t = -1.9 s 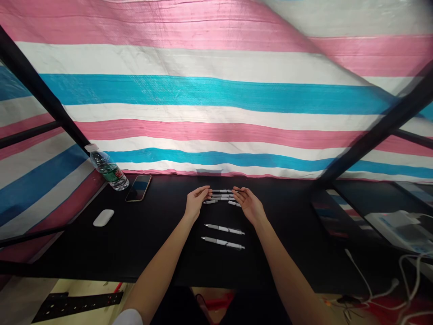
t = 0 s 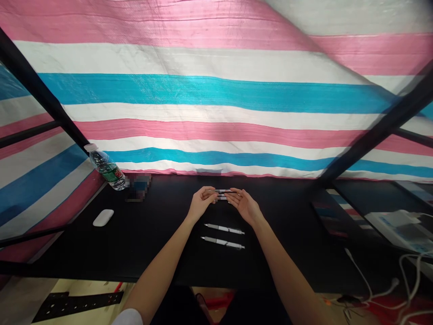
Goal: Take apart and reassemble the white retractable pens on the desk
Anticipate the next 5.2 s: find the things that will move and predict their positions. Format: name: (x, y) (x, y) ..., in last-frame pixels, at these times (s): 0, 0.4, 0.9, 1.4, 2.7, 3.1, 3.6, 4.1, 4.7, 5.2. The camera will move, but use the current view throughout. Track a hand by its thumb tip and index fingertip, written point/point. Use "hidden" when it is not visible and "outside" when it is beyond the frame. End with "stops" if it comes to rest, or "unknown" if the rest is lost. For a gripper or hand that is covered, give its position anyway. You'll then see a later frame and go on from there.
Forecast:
white retractable pen (main barrel): (234, 203) (234, 203) (234, 203) (234, 203) (234, 203) (234, 203) (234, 203) (233, 203) (238, 188) (237, 192)
gray pen grip section: hidden (211, 201) (209, 187) (208, 188) (212, 188) (215, 191) (211, 187) stops
left hand: (217, 194)/(215, 190) (214, 202)/(211, 203) (208, 187)/(210, 188) (203, 185)/(205, 185) (207, 187)/(210, 184) (212, 190)/(214, 187) (205, 186)/(207, 184) stops
right hand: (241, 188)/(233, 189) (248, 187)/(241, 186) (248, 187)/(242, 186) (247, 188)/(241, 187) (244, 187)/(236, 188) (236, 191)/(227, 189) (237, 193)/(235, 194) (237, 206)/(239, 205) (245, 189)/(244, 188) (237, 192)/(235, 190)

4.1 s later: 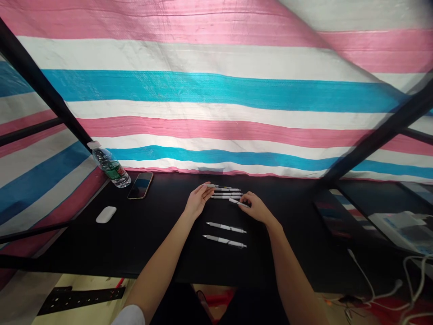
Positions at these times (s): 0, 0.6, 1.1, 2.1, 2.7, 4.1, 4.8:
white retractable pen (main barrel): (235, 201) (240, 187) (240, 191) (233, 190) (230, 190) stops
left hand: (207, 184)/(209, 183) (206, 183)/(208, 183) (209, 185)/(211, 184) (216, 191)/(215, 185) (214, 188)/(215, 192) (218, 191)/(218, 193) (218, 190)/(218, 195)
right hand: (239, 204)/(241, 204) (247, 188)/(246, 187) (240, 191)/(237, 189) (241, 190)/(236, 190) stops

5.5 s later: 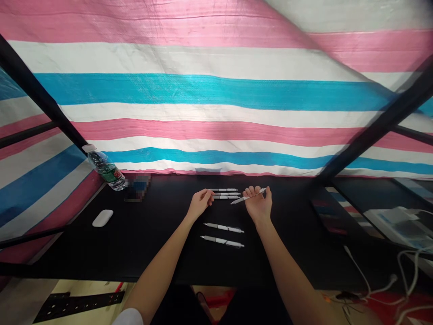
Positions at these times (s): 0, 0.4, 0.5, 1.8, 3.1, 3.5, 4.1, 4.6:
white retractable pen (main barrel): (246, 197) (246, 197) (245, 197) (225, 202) (221, 197) stops
white retractable pen (main barrel): (225, 227) (225, 227) (225, 227) (225, 227) (225, 227) (225, 227) (226, 225) (222, 211)
left hand: (213, 190)/(215, 196) (213, 192)/(215, 197) (215, 194)/(216, 199) (214, 203)/(215, 203) (214, 200)/(216, 190) (218, 209)/(221, 207) (221, 225)/(218, 224) (219, 213)/(221, 211)
right hand: (267, 185)/(261, 196) (265, 186)/(262, 197) (265, 186)/(261, 197) (239, 199)/(237, 199) (227, 198)/(227, 188) (230, 202)/(227, 205) (226, 207)/(224, 213) (222, 211)/(220, 210)

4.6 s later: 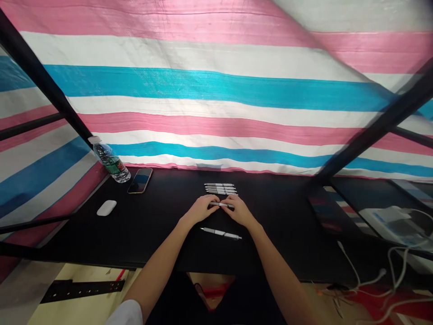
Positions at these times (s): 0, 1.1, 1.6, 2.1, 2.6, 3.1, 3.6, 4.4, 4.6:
white retractable pen (main barrel): (222, 205) (222, 203) (223, 203) (224, 204) (224, 204) (227, 204) (234, 200) (231, 204) (231, 205)
left hand: (218, 206)/(220, 205) (219, 205)/(220, 201) (219, 203)/(221, 203) (218, 202)/(219, 205) (220, 206)/(220, 203) (218, 202)/(219, 204) (210, 198)/(211, 198) (218, 201)/(220, 203) (219, 204)/(220, 204)
right hand: (222, 205)/(219, 204) (223, 204)/(220, 203) (224, 204)/(219, 202) (224, 204)/(219, 204) (224, 204)/(220, 204) (224, 204)/(220, 203) (231, 199)/(227, 200) (226, 202)/(222, 203) (225, 204)/(220, 204)

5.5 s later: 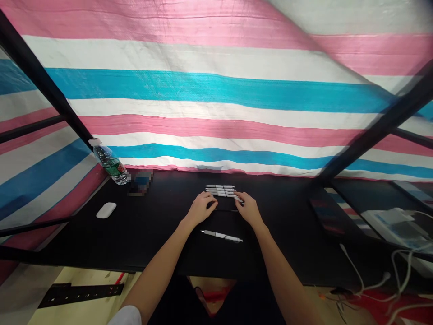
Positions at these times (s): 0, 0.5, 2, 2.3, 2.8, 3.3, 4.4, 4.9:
white retractable pen (main barrel): (238, 199) (238, 199) (239, 199) (241, 196) (242, 196) (237, 195) (233, 201) (229, 200)
left hand: (216, 202)/(218, 204) (210, 195)/(213, 192) (210, 191)/(212, 188) (209, 190)/(212, 187) (210, 191)/(212, 188) (212, 195)/(212, 191) (209, 200)/(211, 198) (216, 208)/(215, 209)
right hand: (237, 199)/(232, 193) (237, 199)/(236, 195) (235, 198)/(236, 198) (241, 190)/(236, 188) (241, 191)/(238, 189) (233, 196)/(233, 194) (235, 200)/(232, 198) (227, 208)/(227, 209)

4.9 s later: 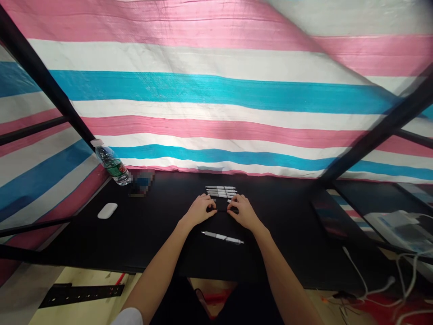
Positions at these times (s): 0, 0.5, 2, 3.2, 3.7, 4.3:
thin pen ink refill: (223, 211) (223, 200) (228, 193) (223, 199) (224, 196) (231, 192)
left hand: (217, 210)/(216, 211) (219, 201)/(218, 203) (210, 190)/(208, 199) (217, 197)/(216, 198) (215, 198)/(215, 193) (211, 200)/(215, 200)
right hand: (228, 209)/(228, 211) (230, 201)/(230, 201) (232, 198)/(232, 199) (228, 203)/(227, 203) (231, 199)/(228, 202) (235, 194)/(231, 199)

